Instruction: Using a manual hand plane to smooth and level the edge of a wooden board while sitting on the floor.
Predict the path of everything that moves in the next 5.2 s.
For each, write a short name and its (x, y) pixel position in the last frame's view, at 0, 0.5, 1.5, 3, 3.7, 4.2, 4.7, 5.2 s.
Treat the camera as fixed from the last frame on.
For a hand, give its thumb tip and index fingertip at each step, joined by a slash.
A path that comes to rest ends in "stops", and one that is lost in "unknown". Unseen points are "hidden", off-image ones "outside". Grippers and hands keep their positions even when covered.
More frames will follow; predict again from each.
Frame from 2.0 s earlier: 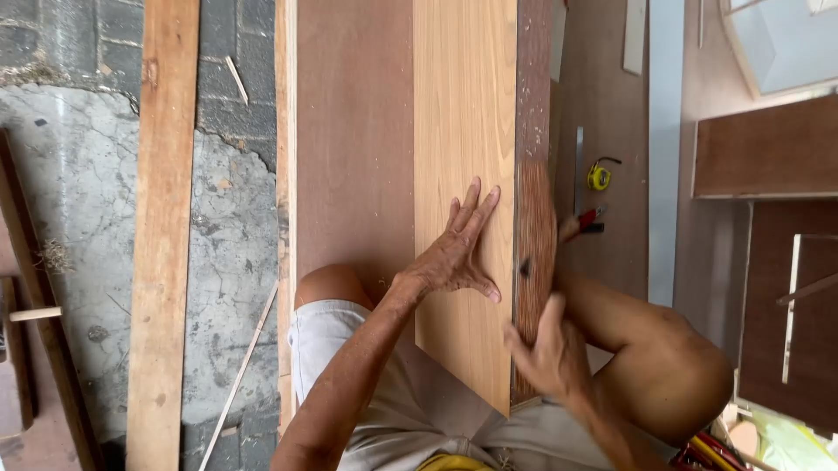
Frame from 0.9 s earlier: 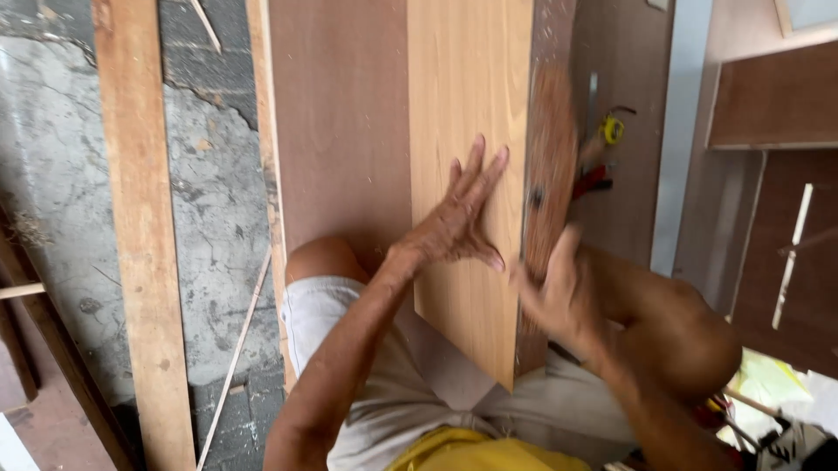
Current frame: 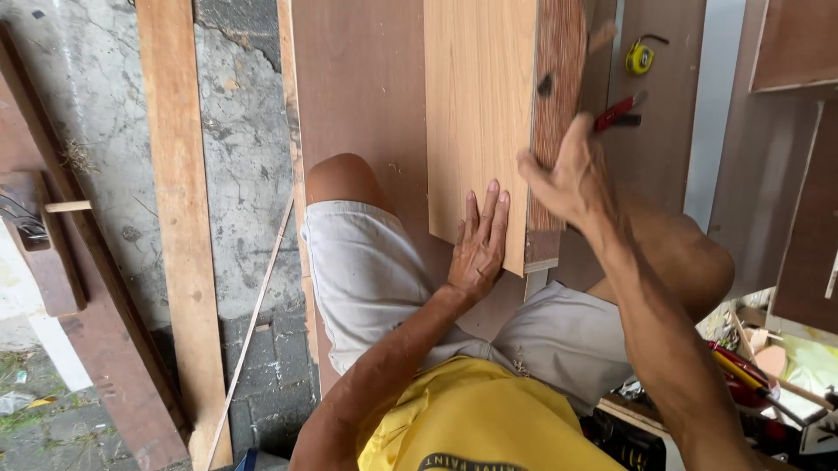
long reddish-brown wooden hand plane: (558, 89) (548, 247) (567, 50) (555, 153) (558, 76) (559, 132) (559, 110) (587, 166)
left hand: (496, 244)/(507, 197) (495, 245)/(506, 197) (502, 241)/(520, 195) (503, 242)/(523, 191) (501, 260)/(513, 188) (506, 262)/(516, 189) (499, 264)/(517, 187) (490, 264)/(516, 187)
right hand: (530, 152)/(559, 130) (523, 300)/(555, 280) (534, 122)/(564, 110) (526, 218)/(555, 202) (521, 160)/(559, 129) (519, 200)/(561, 174) (518, 187)/(565, 151) (541, 230)/(571, 215)

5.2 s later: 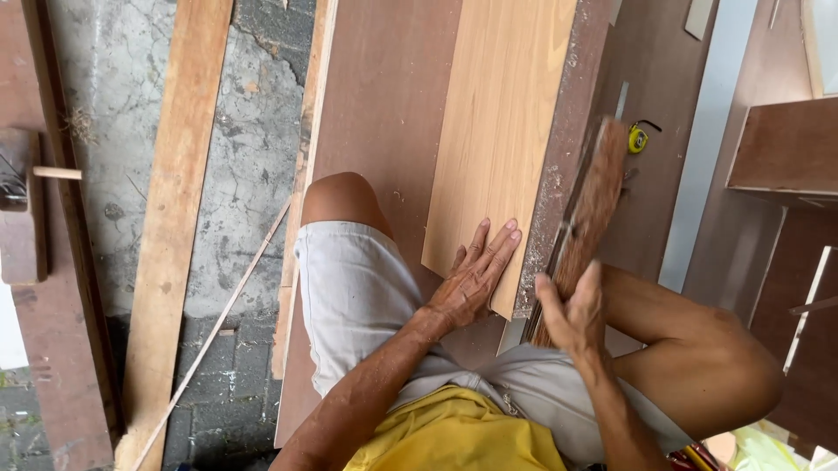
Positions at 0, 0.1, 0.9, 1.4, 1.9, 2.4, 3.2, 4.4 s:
long reddish-brown wooden hand plane: (584, 228) (578, 201) (568, 170) (596, 40) (566, 180) (585, 86) (543, 277) outside
left hand: (479, 304)/(516, 236) (479, 303)/(515, 235) (493, 312)/(515, 231) (494, 308)/(515, 231) (492, 308)/(513, 230) (494, 310)/(515, 233) (494, 310)/(511, 229) (434, 187)/(406, 152)
right hand: (533, 280)/(562, 271) (537, 255)/(579, 238) (532, 215)/(566, 205) (558, 105)/(589, 92) (530, 228)/(559, 217) (544, 139)/(598, 118) (513, 315)/(543, 307) outside/(800, 316)

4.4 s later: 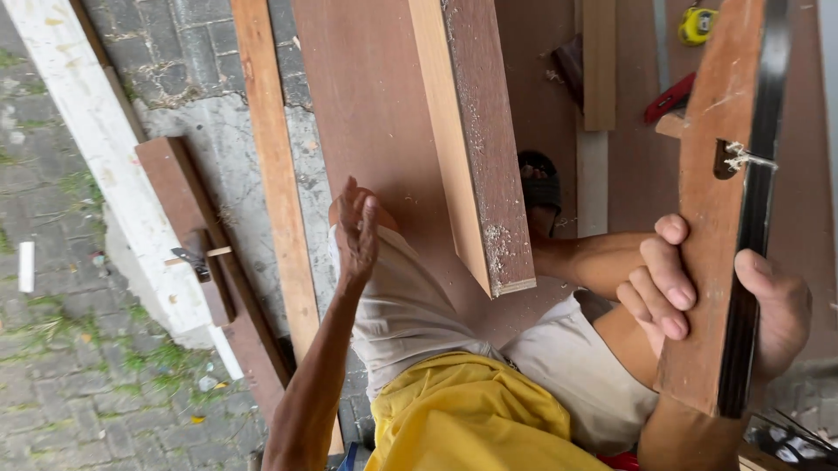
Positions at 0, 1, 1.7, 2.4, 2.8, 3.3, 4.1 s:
long reddish-brown wooden hand plane: (728, 177) (533, 197) (497, 180) (510, 246) (543, 298) (701, 240) (716, 244)
left hand: (370, 201)/(351, 177) (503, 324)/(462, 235) (492, 286)/(472, 221) (492, 286)/(474, 224) (486, 287)/(466, 223) (501, 286)/(499, 211) (475, 222)/(497, 224)
right hand: (749, 257)/(677, 248) (508, 260)/(551, 242) (479, 232)/(518, 208) (490, 293)/(524, 276) (513, 356)/(543, 346) (652, 286)/(723, 233) (719, 310)/(718, 242)

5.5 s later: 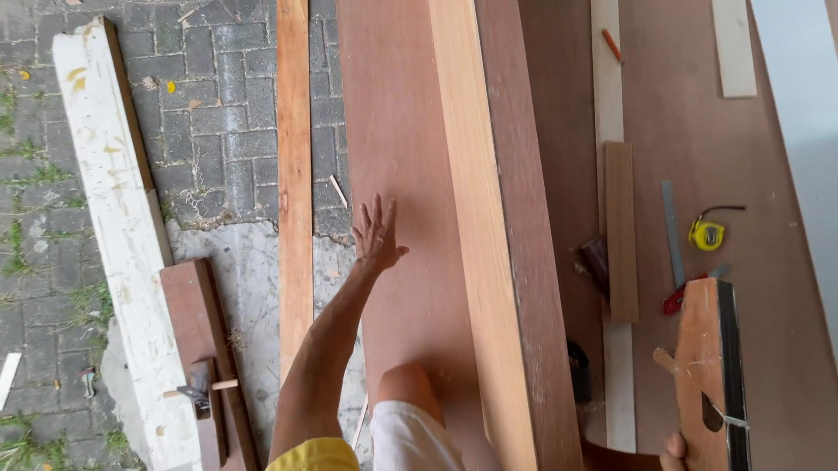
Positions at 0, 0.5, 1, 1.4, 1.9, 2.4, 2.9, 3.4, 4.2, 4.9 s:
long reddish-brown wooden hand plane: (710, 399) (705, 239) (700, 34) (685, 70) outside outside outside outside outside outside
left hand: (407, 250)/(393, 198) (386, 162)/(388, 129) (374, 174)/(395, 129) (373, 164)/(394, 124) (373, 154)/(389, 121) outside outside outside outside outside

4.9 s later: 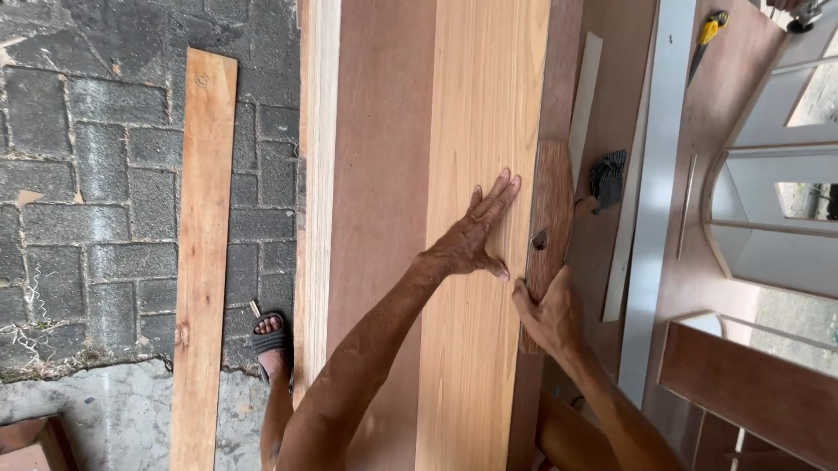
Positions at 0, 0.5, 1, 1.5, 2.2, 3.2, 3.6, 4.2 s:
long reddish-brown wooden hand plane: (550, 241) (565, 96) (566, 153) (568, 122) (560, 177) (544, 269) (523, 455) (523, 456)
left hand: (513, 286)/(525, 176) (511, 281)/(525, 176) (515, 285)/(527, 176) (511, 284)/(524, 173) (514, 365)/(506, 277) (509, 414)/(514, 330) (510, 430)/(505, 356) (504, 432)/(508, 356)
right hand: (520, 282)/(544, 280) (531, 156)/(567, 136) (530, 198)/(569, 177) (532, 190)/(563, 175) (527, 217)/(555, 213) (501, 361)/(538, 337) outside outside

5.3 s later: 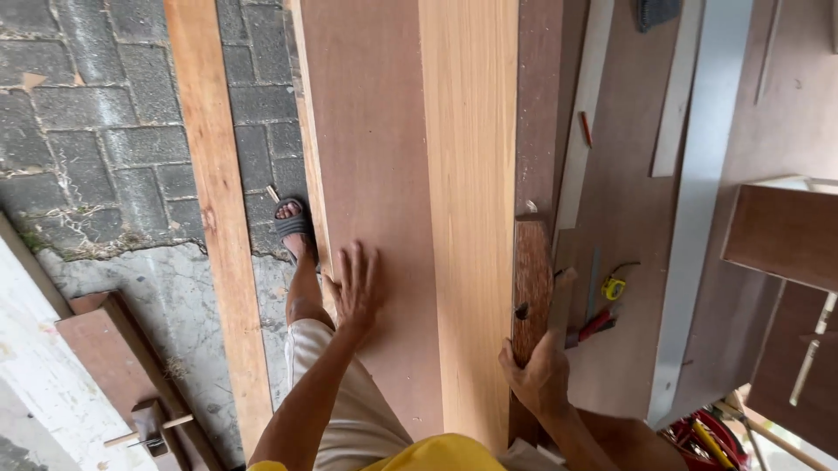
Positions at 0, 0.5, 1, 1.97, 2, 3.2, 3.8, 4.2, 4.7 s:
long reddish-brown wooden hand plane: (532, 306) (525, 305) (538, 299) (548, 115) (549, 125) (546, 165) (544, 112) (538, 343) (545, 281)
left hand: (376, 305)/(374, 250) (377, 327)/(377, 263) (384, 323)/(380, 266) (514, 356)/(502, 272) (514, 358)/(501, 273) (513, 358)/(510, 259) (512, 361)/(509, 261) (507, 360)/(504, 266) (509, 384)/(506, 308)
right hand: (507, 345)/(534, 349) (505, 340)/(532, 341) (518, 340)/(536, 336) (524, 155)/(550, 147) (523, 167)/(549, 160) (512, 223)/(555, 191) (525, 132)/(567, 90) (509, 381)/(539, 363) (516, 325)/(550, 295)

